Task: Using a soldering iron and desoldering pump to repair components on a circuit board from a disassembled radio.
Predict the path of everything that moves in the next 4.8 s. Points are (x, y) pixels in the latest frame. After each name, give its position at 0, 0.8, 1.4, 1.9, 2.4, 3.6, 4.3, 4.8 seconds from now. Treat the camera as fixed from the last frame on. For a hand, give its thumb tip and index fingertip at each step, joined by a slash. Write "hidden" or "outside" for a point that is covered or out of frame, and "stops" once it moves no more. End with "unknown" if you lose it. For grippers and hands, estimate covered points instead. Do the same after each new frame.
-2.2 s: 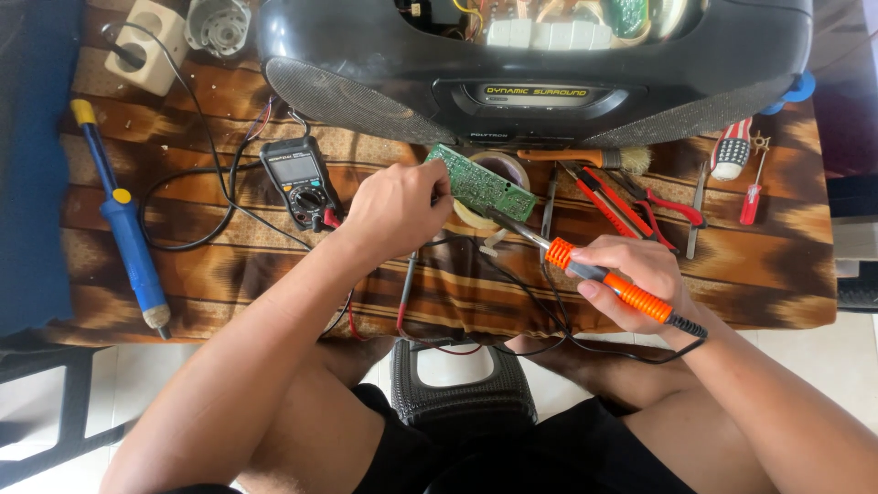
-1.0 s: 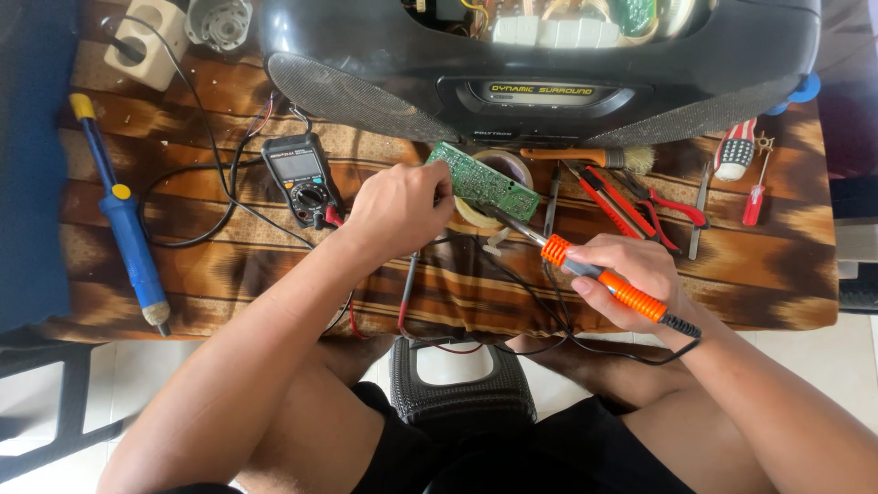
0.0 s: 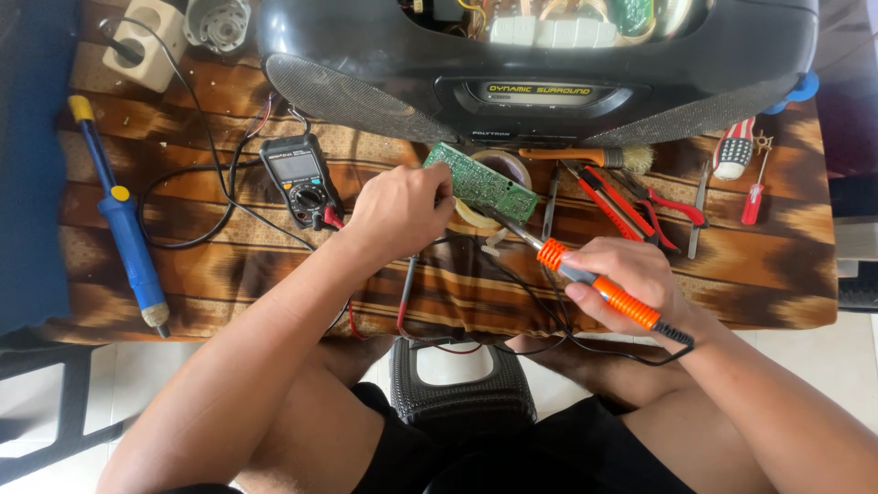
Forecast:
orange soldering iron: (573, 270) (530, 308) (532, 304) (558, 290) (563, 282) stops
right hand: (569, 285)/(561, 262) (512, 331)/(516, 305) (513, 330)/(515, 300) (547, 312)/(546, 287) (555, 299)/(552, 276) stops

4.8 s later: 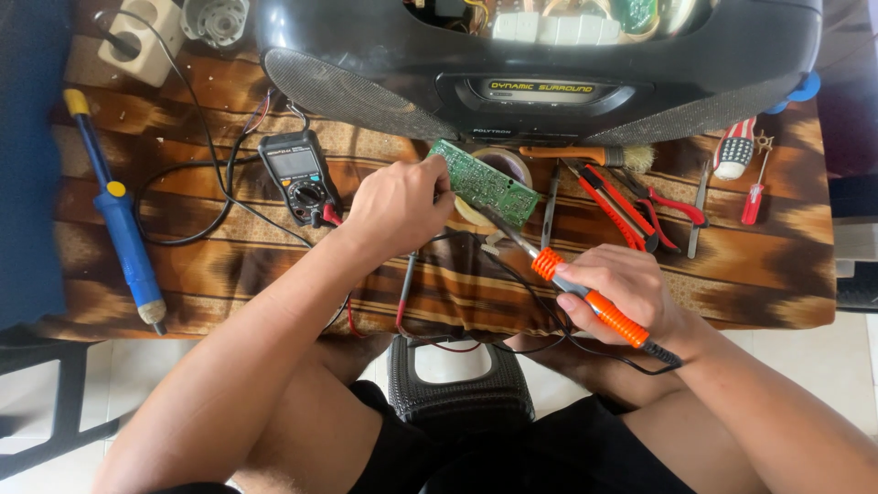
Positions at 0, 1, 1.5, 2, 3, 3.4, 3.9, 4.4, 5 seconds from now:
orange soldering iron: (568, 280) (599, 249) (633, 227) (677, 233) (548, 183) (543, 177) (602, 169) (605, 205) (601, 198)
blue spool of solder wire: hidden hidden hidden hidden (466, 251) (454, 244) (493, 229) (501, 167) (521, 194)
left hand: (446, 196)/(434, 195) (423, 223)/(417, 222) (392, 185)/(384, 169) (393, 191)/(381, 155) (502, 219)/(500, 226) (485, 207)/(485, 213) (514, 259)/(504, 204) (522, 188)/(497, 157) (539, 215)/(528, 183)
right hand: (561, 296)/(557, 275) (606, 260)/(595, 235) (655, 231)/(640, 205) (699, 237)/(681, 210) (527, 203)/(528, 185) (525, 176)/(518, 176) (570, 171)/(582, 171) (576, 205)/(590, 202) (573, 192)/(580, 196)

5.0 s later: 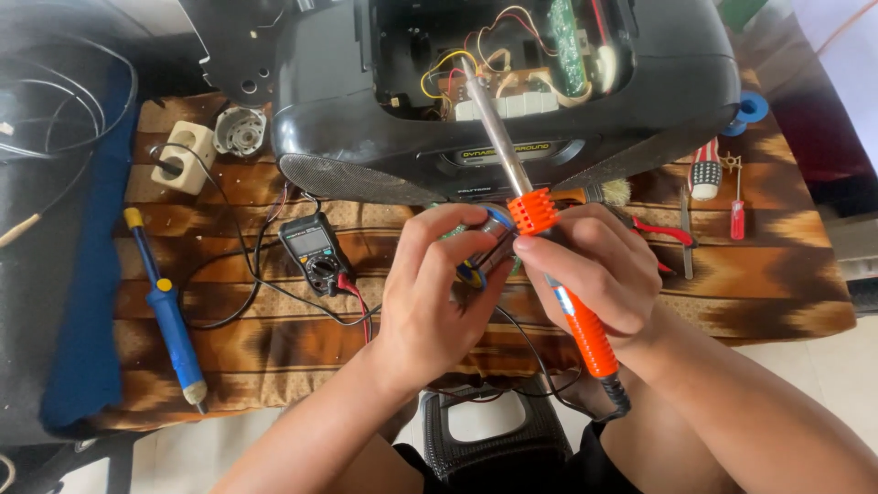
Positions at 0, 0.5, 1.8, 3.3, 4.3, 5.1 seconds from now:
orange soldering iron: (546, 242) (539, 251) (561, 235) (593, 176) (618, 191) (589, 194)
blue spool of solder wire: (483, 247) (469, 247) (483, 267) (416, 321) (345, 298) (364, 301)
left hand: (503, 262)/(485, 238) (489, 260)/(467, 239) (513, 297)/(514, 282) (451, 283)/(463, 307) (376, 266)/(377, 263) (395, 273)/(393, 272)
right hand: (527, 239)/(525, 243) (535, 253)/(526, 249) (536, 244)/(555, 224) (572, 191)/(590, 167) (639, 170)/(616, 182) (600, 174)/(590, 192)

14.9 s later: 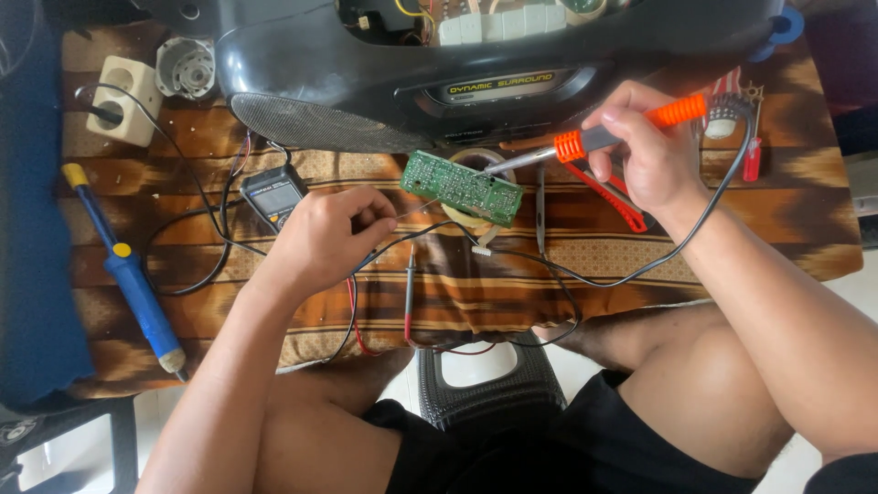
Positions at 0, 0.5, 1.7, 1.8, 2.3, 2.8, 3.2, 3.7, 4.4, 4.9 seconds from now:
orange soldering iron: (595, 139) (595, 140) (592, 142) (592, 141) (594, 142) (596, 141) (596, 142) (595, 142) (601, 141) (685, 92)
blue spool of solder wire: (361, 257) (361, 257) (361, 255) (361, 255) (361, 255) (363, 256) (364, 256) (364, 256) (357, 254) (334, 274)
left hand: (390, 227)/(390, 224) (389, 225)/(389, 223) (389, 225)/(388, 222) (389, 225)/(387, 222) (388, 225)/(388, 222) (391, 226)/(391, 223) (391, 226)/(392, 223) (392, 227)/(393, 224) (384, 219)/(382, 217) (365, 238)/(362, 241)
right hand: (606, 112)/(594, 136) (607, 113)/(595, 137) (602, 114)/(591, 141) (601, 113)/(592, 140) (603, 114)/(592, 139) (608, 114)/(596, 137) (606, 115)/(595, 140) (605, 116)/(593, 141) (611, 113)/(599, 138) (724, 65)/(691, 85)

